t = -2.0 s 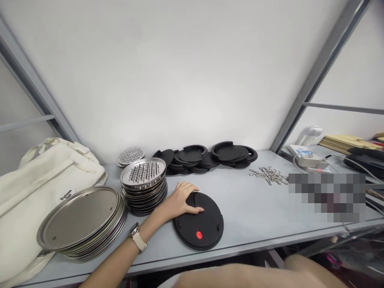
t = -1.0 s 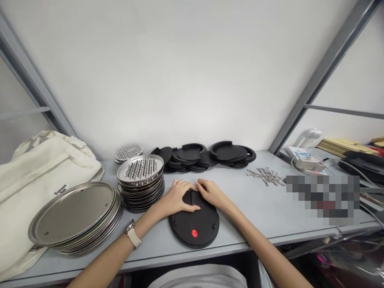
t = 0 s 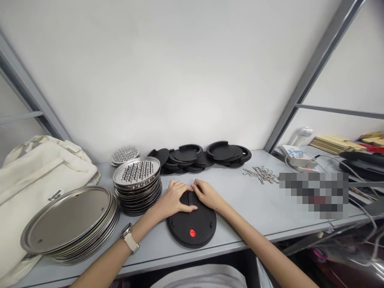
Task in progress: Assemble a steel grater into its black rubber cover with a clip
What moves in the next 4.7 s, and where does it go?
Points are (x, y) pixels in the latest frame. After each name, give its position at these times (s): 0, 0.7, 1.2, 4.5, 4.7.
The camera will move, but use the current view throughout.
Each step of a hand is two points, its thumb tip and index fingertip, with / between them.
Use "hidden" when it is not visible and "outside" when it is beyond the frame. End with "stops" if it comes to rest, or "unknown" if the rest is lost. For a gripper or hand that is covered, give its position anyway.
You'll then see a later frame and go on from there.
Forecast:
left hand: (196, 209)/(193, 193) (196, 209)/(193, 189) (197, 209)/(192, 189) (185, 193)/(187, 185) (187, 188)/(191, 186)

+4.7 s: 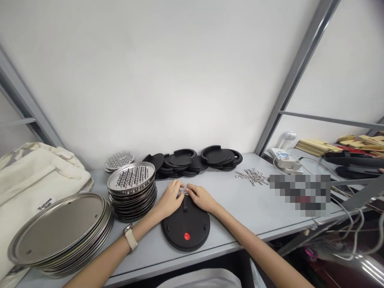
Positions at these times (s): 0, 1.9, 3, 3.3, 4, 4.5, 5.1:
black round rubber cover with red sticker: (186, 222) (193, 213) (186, 222) stops
left hand: (182, 191)/(185, 189) (182, 195)/(185, 197) (181, 191)/(183, 192) (181, 193)/(182, 195) (192, 212)/(186, 196) stops
right hand: (188, 189)/(189, 196) (183, 213)/(187, 220) (185, 190)/(187, 193) stops

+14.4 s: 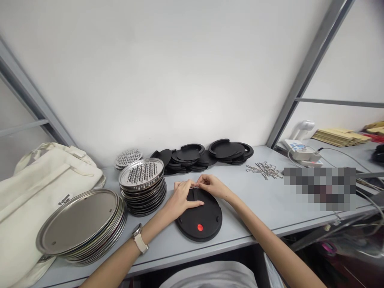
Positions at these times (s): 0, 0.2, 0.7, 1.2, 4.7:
left hand: (204, 204)/(197, 188) (203, 204)/(197, 190) (203, 203)/(195, 191) (203, 203)/(195, 189) (190, 187)/(195, 189)
right hand: (198, 184)/(198, 187) (198, 184)/(198, 187) (196, 184)/(198, 187) (196, 185)/(197, 187) (187, 186)/(186, 182)

